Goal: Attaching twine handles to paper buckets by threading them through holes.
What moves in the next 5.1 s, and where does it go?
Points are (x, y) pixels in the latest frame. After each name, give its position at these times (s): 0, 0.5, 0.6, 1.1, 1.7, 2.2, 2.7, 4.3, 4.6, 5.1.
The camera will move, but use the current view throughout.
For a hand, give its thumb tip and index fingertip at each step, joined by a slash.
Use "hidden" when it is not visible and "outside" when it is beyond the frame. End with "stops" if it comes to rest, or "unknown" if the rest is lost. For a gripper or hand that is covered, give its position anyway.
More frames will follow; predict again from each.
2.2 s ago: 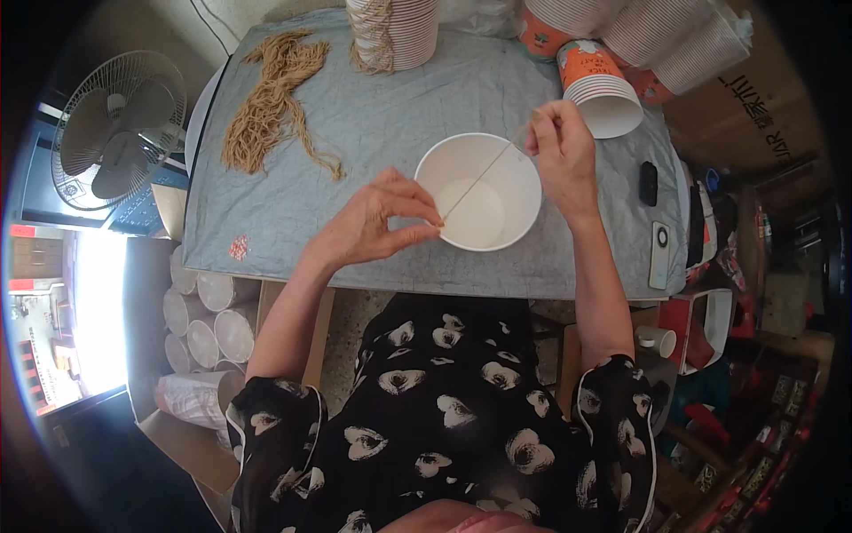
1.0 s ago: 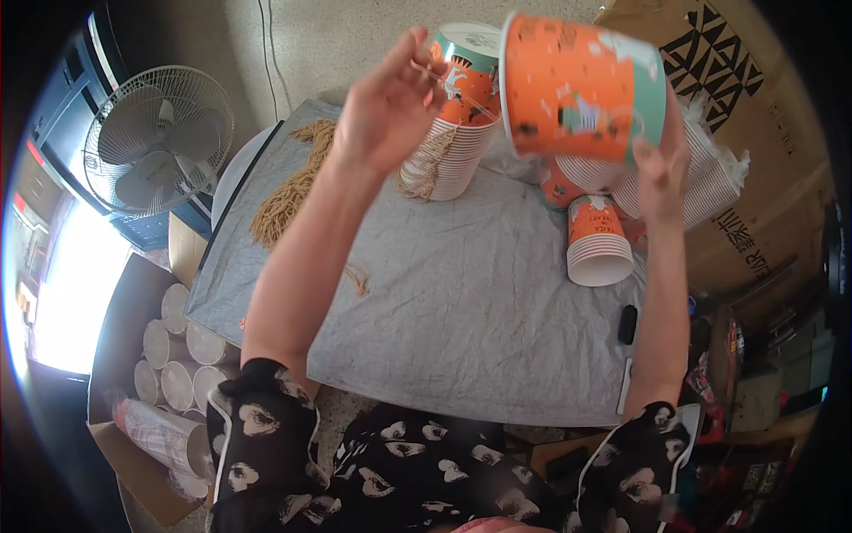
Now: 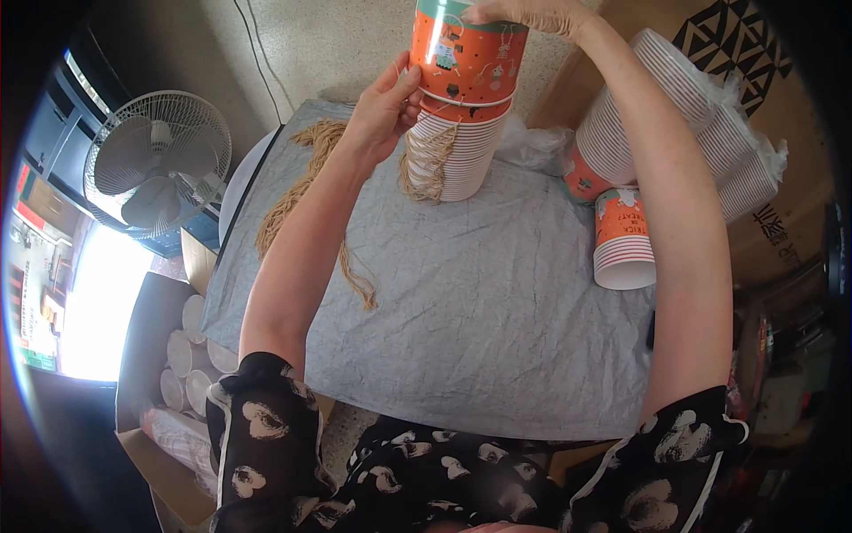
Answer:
orange Halloween paper bucket with twine handle: (467, 51) (473, 59) (472, 61) (468, 64) (467, 65) (467, 65) (467, 68) (471, 78) (471, 78) hidden
orange Halloween paper bucket: (626, 273) (626, 273) (626, 273) (626, 273) (626, 273) (626, 273) (626, 273) (641, 298) (628, 333) (543, 384)
left hand: (419, 70)/(412, 57) (425, 81)/(417, 66) (426, 82)/(417, 68) (412, 97)/(415, 83) (429, 119)/(442, 118) (385, 90)/(393, 77) (368, 110)/(378, 105) (604, 274)/(602, 267) (564, 293)/(565, 278) (492, 340)/(496, 327)
right hand: (484, 31)/outside (472, 32)/outside (470, 36)/outside (454, 53)/outside (457, 51)/outside (455, 52)/outside (462, 41)/outside (652, 289)/(659, 288) (653, 337)/(656, 289) (584, 373)/(565, 328)

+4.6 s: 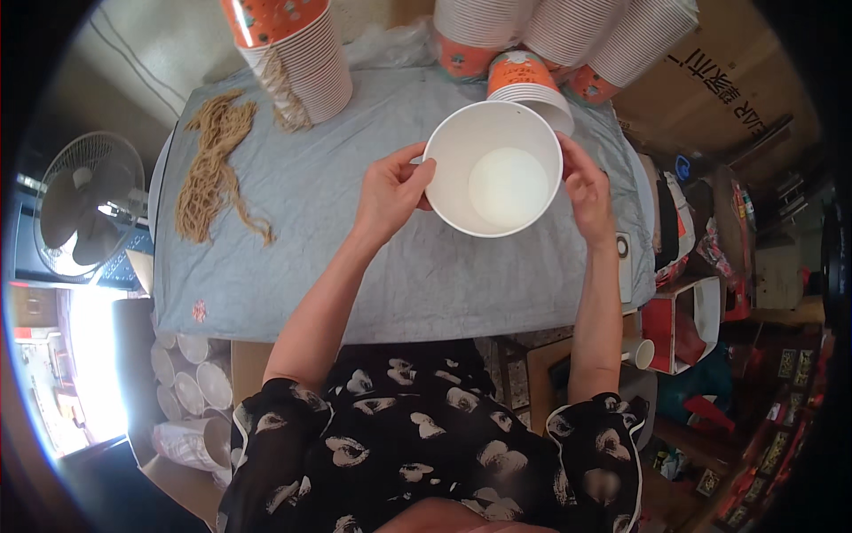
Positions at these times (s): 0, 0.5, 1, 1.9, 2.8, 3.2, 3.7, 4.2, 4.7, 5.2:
orange Halloween paper bucket: (493, 169) (418, 249) (390, 270) (365, 275) (362, 274) (352, 271) (347, 271) (366, 183) stops
strand of brown twine: hidden hidden hidden hidden hidden hidden hidden (264, 230) (292, 245) (383, 286)
left hand: (432, 161)/(437, 148) (358, 230)/(372, 219) (352, 242)/(359, 245) (349, 255)/(361, 247) (350, 250)/(357, 253) (350, 255)/(353, 250) (348, 259)/(346, 245) (294, 242)/(289, 235) (311, 253)/(309, 252) (376, 297)/(371, 294)
right hand: (556, 178)/(553, 132) (487, 242)/(465, 204) (421, 241)/(445, 201) (372, 283)/(412, 207) (372, 283)/(401, 210) (393, 257)/(402, 198) (390, 253)/(410, 232) (404, 230)/(420, 213) (380, 271)/(377, 246) (387, 275)/(381, 290)

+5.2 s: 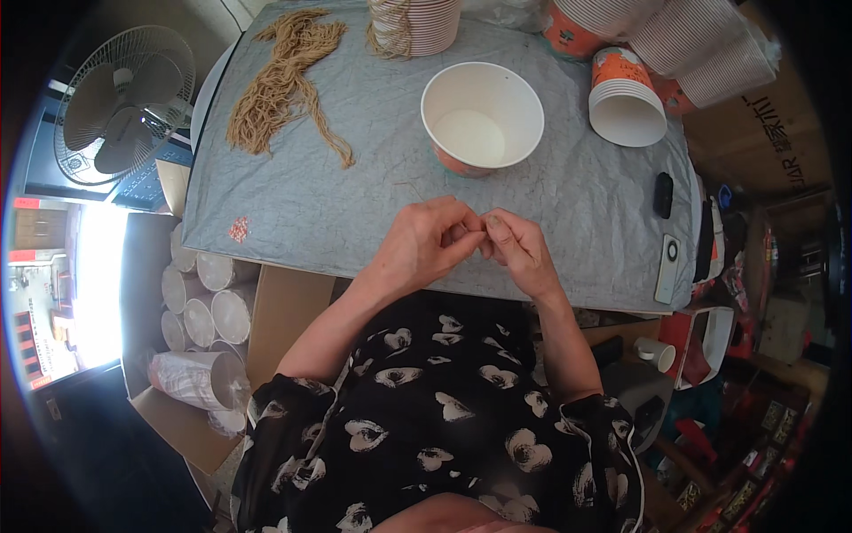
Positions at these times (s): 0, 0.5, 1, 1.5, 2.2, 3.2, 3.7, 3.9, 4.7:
orange Halloween paper bucket: (482, 119) (482, 119) (482, 119) (481, 118) (486, 161) (473, 144) (457, 135) (454, 133) (447, 127)
strand of brown twine: (483, 229) (481, 223) (479, 225) (588, 163) (481, 208) (485, 198) (476, 194) (476, 201) (511, 201)
left hand: (476, 238)/(471, 234) (464, 207)/(470, 222) (470, 210)/(461, 233) (443, 160)/(445, 145) (438, 223)/(455, 211) (447, 211)/(474, 201) (448, 199)/(471, 185) (438, 194)/(459, 179) (499, 195)/(490, 212)
right hand: (491, 218)/(473, 234) (493, 232)/(491, 233) (487, 235)/(487, 229) (595, 163)/(589, 159) (492, 206)/(492, 211) (494, 199)/(490, 187) (477, 199)/(477, 196) (474, 211)/(473, 212) (526, 208)/(526, 194)

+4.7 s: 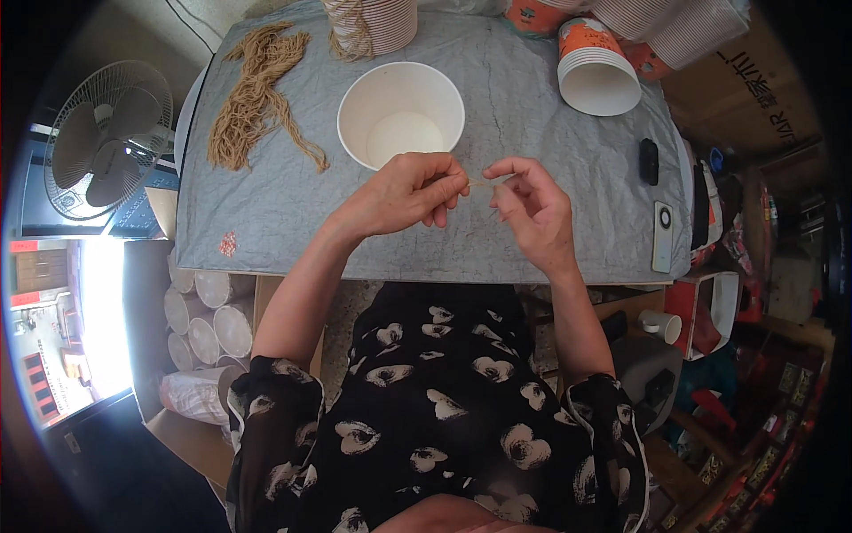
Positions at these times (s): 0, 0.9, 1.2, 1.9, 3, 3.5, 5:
strand of brown twine: (479, 183) (467, 188) (470, 183) (473, 180) (469, 175) (464, 179) (456, 175)
left hand: (465, 178)/(460, 197) (464, 180)/(460, 201) (460, 174)/(463, 193) (455, 162)/(466, 180) (451, 185)/(453, 183) (453, 185)/(452, 170) (448, 178)/(449, 171)
right hand: (495, 188)/(494, 173) (471, 200)/(477, 187) (486, 184)/(486, 182) (492, 178)/(492, 178) (487, 161)/(480, 165) (471, 165)/(468, 173) (465, 175)/(459, 177)

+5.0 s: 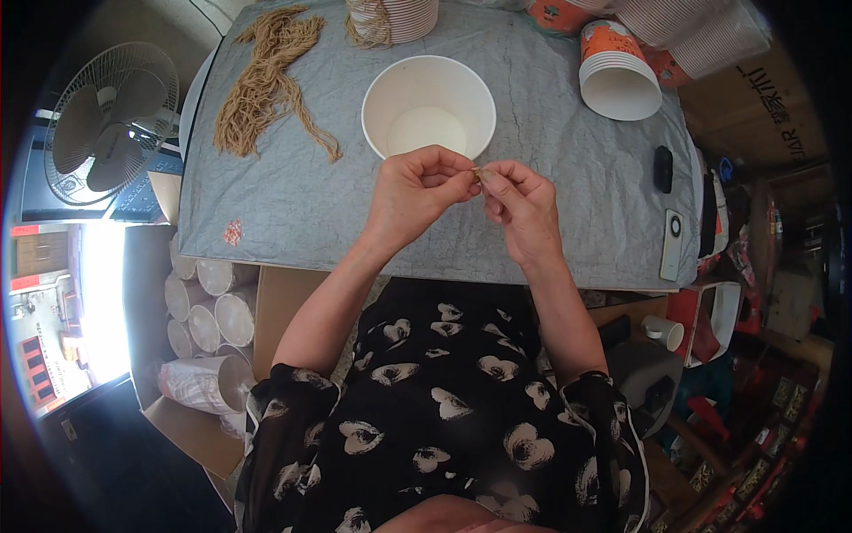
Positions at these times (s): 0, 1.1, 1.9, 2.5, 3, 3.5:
left hand: (470, 176)/(471, 169) (467, 189)/(462, 186) (469, 186)/(465, 182) (466, 187)/(472, 184) stops

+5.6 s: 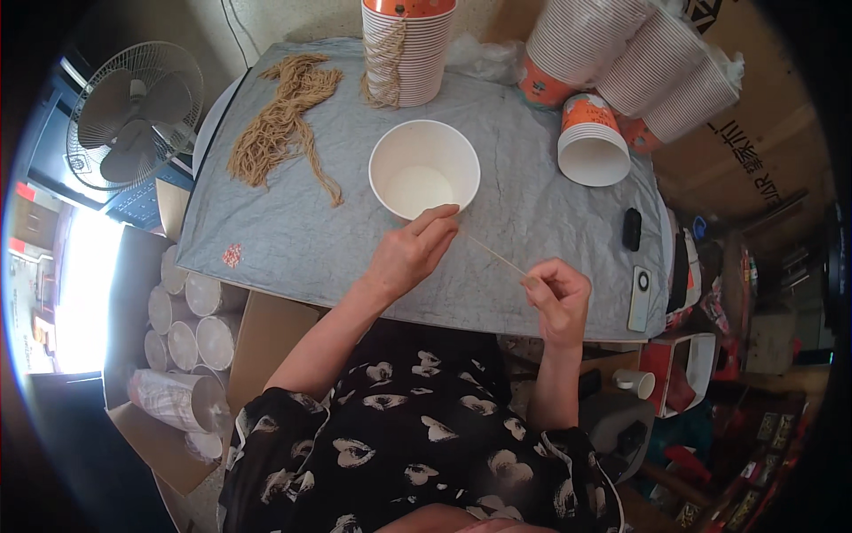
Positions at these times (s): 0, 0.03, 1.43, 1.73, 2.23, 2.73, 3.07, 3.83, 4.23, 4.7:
orange Halloween paper bucket: (425, 171) (424, 171) (413, 171) (413, 171) (413, 171) (413, 171) (413, 171) (405, 212) (395, 202) (395, 202)
strand of brown twine: (493, 252) (494, 253) (477, 273) (473, 274) (460, 281) (458, 276) (455, 266) (527, 242) (434, 229) (423, 220)
left hand: (455, 237)/(456, 229) (451, 235)/(452, 226) (441, 276)/(440, 270) (442, 278)/(441, 273) (452, 289)/(452, 285) (453, 287)/(449, 287) (441, 281)/(441, 273) (379, 267)/(381, 226) (400, 271)/(399, 239) (446, 278)/(446, 264)
right hand: (529, 278)/(529, 284) (532, 280)/(531, 286) (528, 272)/(521, 266) (515, 273)/(520, 257) (466, 292)/(465, 278) (480, 289)/(481, 270) (474, 290)/(469, 289) (576, 283)/(580, 275) (489, 261)/(489, 256) (471, 260)/(470, 259)

